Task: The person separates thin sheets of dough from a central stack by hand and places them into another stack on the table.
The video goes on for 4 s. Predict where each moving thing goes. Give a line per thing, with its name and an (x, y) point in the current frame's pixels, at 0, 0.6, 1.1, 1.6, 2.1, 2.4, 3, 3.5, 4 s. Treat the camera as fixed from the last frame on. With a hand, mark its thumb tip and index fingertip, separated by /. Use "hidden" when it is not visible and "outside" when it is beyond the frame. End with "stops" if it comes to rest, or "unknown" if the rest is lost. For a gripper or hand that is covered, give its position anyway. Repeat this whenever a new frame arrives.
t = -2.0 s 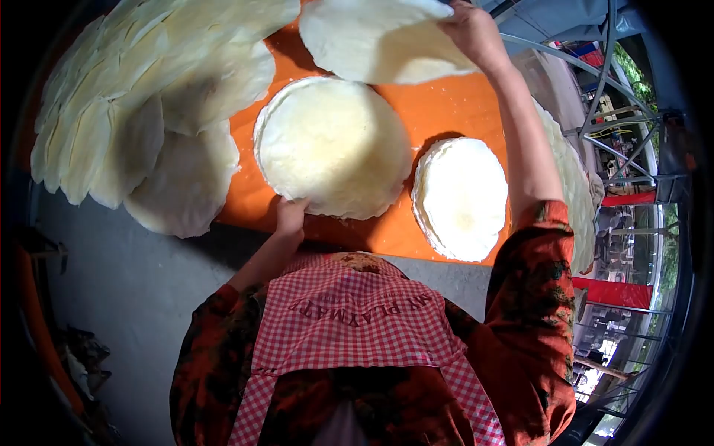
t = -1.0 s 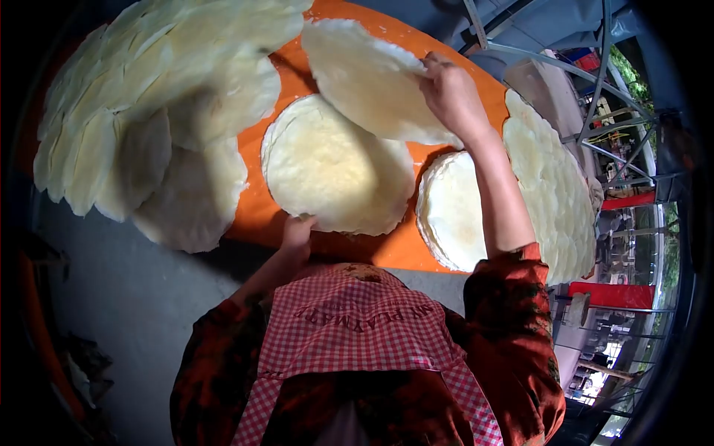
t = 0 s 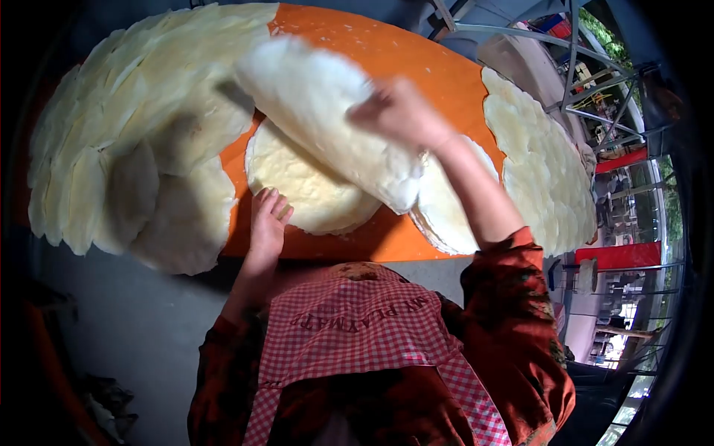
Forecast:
bundle of round dough sheets: (329, 117) (325, 169) (484, 154) (461, 195) (455, 192) stops
bundle of round dough sheets: (307, 184) (307, 184) (307, 184) (307, 184) (307, 184) (307, 184) (316, 161) (318, 163) (324, 142)
left hand: (273, 194)/(273, 188) (274, 199)/(273, 188) (444, 144)/(440, 132) (429, 184)/(425, 177) (410, 190)/(406, 174) (320, 223)/(311, 215) (271, 205)/(281, 198) (303, 214)/(291, 197) (308, 221)/(290, 199)
right hand: (352, 119)/(353, 117) (373, 181)/(375, 173) (540, 187)/(543, 176) (488, 234)/(488, 232) (494, 238)/(507, 234) (417, 226)/(421, 213) (331, 226)/(319, 203) (334, 201)/(329, 193) (347, 169)/(337, 162)

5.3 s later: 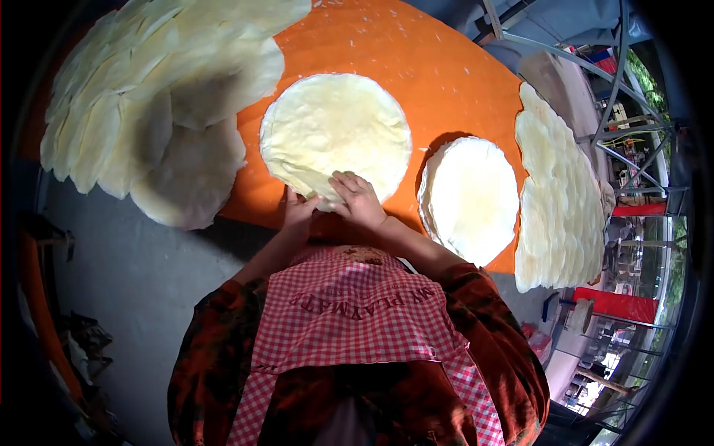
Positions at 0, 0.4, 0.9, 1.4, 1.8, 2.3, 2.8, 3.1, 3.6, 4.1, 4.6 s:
bundle of round dough sheets: (336, 140) (335, 142) (335, 143) (335, 139) (352, 37) (336, 140) (334, 140) (335, 140) (356, 32) (337, 135) (336, 138)
right hand: (336, 199)/(335, 178) (342, 195)/(334, 175) (348, 178)/(342, 170) (334, 195)/(328, 175) (408, 71)/(398, 57) (348, 197)/(336, 176) (334, 197)/(331, 169) (327, 199)/(322, 173) (408, 76)/(395, 61) (339, 184)/(337, 174) (328, 203)/(328, 174)

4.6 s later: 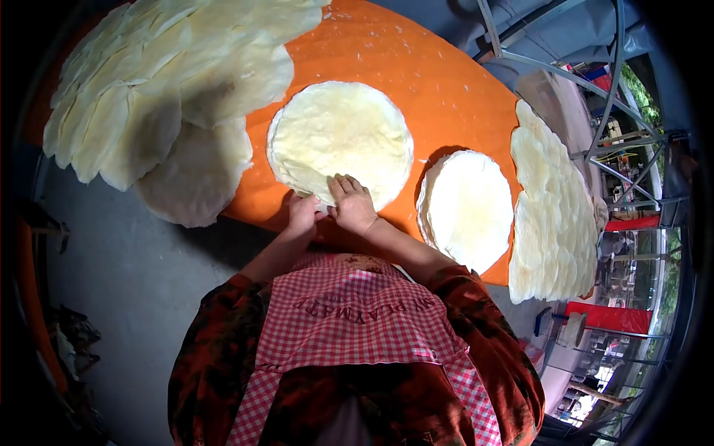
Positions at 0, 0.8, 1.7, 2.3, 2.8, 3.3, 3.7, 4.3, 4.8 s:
bundle of round dough sheets: (340, 146) (337, 145) (383, 44) (337, 143) (363, 86) (343, 155) (348, 157) (492, 209) (482, 216)
left hand: (316, 194)/(313, 184) (315, 193)/(316, 187) (313, 187)/(315, 186) (315, 193)/(318, 185) (289, 169)/(293, 162) (288, 167)/(289, 160) (283, 168)/(284, 159) (451, 182)/(452, 178) (449, 197)/(446, 192)
right hand: (331, 207)/(333, 179) (328, 198)/(324, 177) (401, 100)/(398, 91) (323, 198)/(321, 175) (396, 101)/(396, 88) (398, 172)/(395, 178) (399, 177)/(410, 165) (510, 255)/(518, 248) (500, 256)/(500, 253)

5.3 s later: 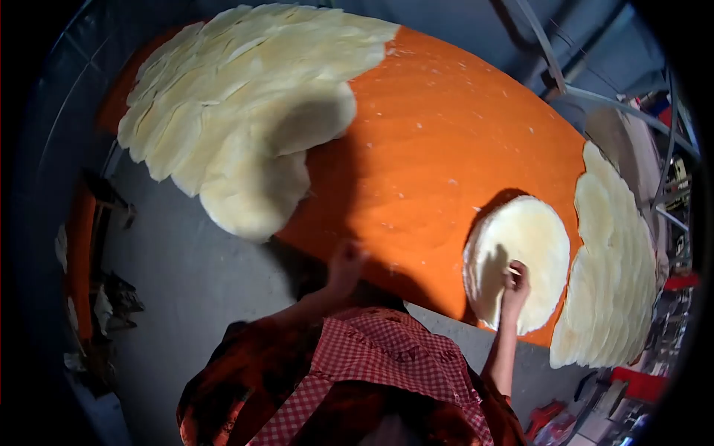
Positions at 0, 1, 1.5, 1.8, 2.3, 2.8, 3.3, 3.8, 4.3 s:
bundle of round dough sheets: (254, 190) (237, 176) (239, 112) (250, 20) (291, 99) (219, 143) (146, 80) (174, 133) (153, 133)
thin round dough sheet: (307, 115) (307, 115) (307, 115) (307, 115) (263, 120) hidden hidden hidden hidden
thin round dough sheet: hidden (174, 143) (174, 143) (174, 143) (174, 143) (174, 143) (174, 143) (166, 174) hidden
left hand: (363, 253)/(355, 246) (208, 208)/(221, 205) (181, 144)/(201, 138) (221, 144)/(227, 147) (236, 128)/(243, 128) (199, 128)/(215, 124) (144, 114)/(145, 110) (146, 169)/(151, 165) (128, 150)/(135, 147)
right hand: (503, 274)/(509, 266) (245, 191)/(239, 186) (246, 90)/(248, 88) (248, 13)/(245, 10) (259, 137)/(262, 114) (195, 144)/(197, 140) (134, 105)/(131, 100) (152, 174)/(152, 155) (135, 135)/(134, 131)

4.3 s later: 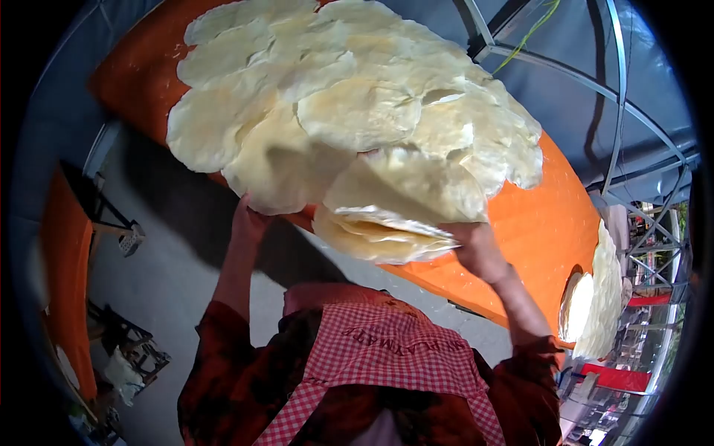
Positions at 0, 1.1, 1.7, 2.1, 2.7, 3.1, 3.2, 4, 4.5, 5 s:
bundle of round dough sheets: (399, 206) (311, 164) (309, 163) (310, 152) (512, 236) (622, 205) (623, 201) (495, 217) (501, 216) (501, 218)
thin round dough sheet: (284, 156) (267, 207) hidden hidden hidden hidden hidden hidden hidden hidden
thin round dough sheet: (214, 125) (214, 125) (214, 125) (214, 125) (229, 66) (522, 127) (516, 152) hidden hidden hidden
left hand: (253, 193)/(260, 187) (298, 221)/(299, 210) (300, 224)/(300, 209) (213, 171)/(219, 163) (267, 61)/(255, 49) (508, 143)/(505, 118) (493, 185)/(488, 167) (450, 248)/(448, 239) (462, 221)/(461, 216) (466, 227)/(455, 201)
right hand: (452, 239)/(440, 224) (324, 224)/(318, 206) (312, 229)/(307, 204) (335, 201)/(323, 194) (557, 252)/(562, 242) (645, 224)/(646, 218) (636, 220)/(639, 214) (482, 260)/(486, 247) (472, 256)/(487, 234) (471, 256)/(482, 230)

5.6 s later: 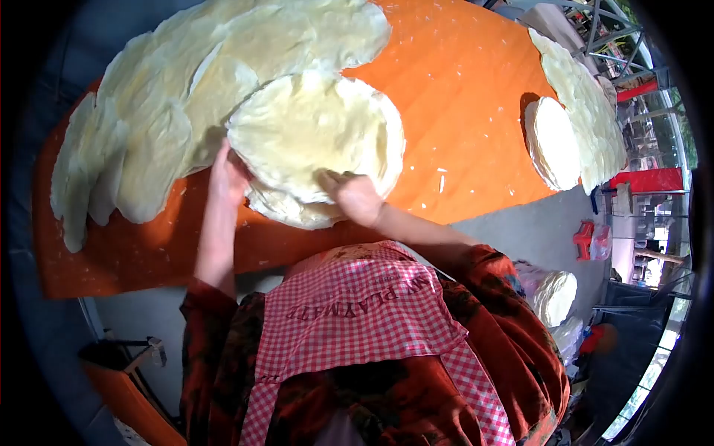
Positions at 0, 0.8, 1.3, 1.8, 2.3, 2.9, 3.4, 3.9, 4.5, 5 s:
bundle of round dough sheets: (316, 139) (282, 126) (299, 146) (296, 145) (299, 144) (301, 144) (302, 144) (305, 140) (305, 147) (297, 149)
left hand: (230, 145)/(236, 133) (218, 183)/(251, 154) (274, 207)/(282, 188) (281, 212)/(276, 182) (271, 206)/(273, 184) (276, 202)/(273, 185) (272, 199)/(275, 193) (282, 204)/(279, 195) (282, 208)/(281, 200) (286, 205)/(287, 201)
right hand: (323, 204)/(324, 177) (238, 184)/(251, 156) (312, 202)/(305, 196) (308, 207)/(295, 189) (307, 207)/(301, 191) (304, 191)/(303, 180) (300, 201)/(299, 192) (305, 186)/(307, 178) (331, 12)/(326, 13) (301, 212)/(296, 191)

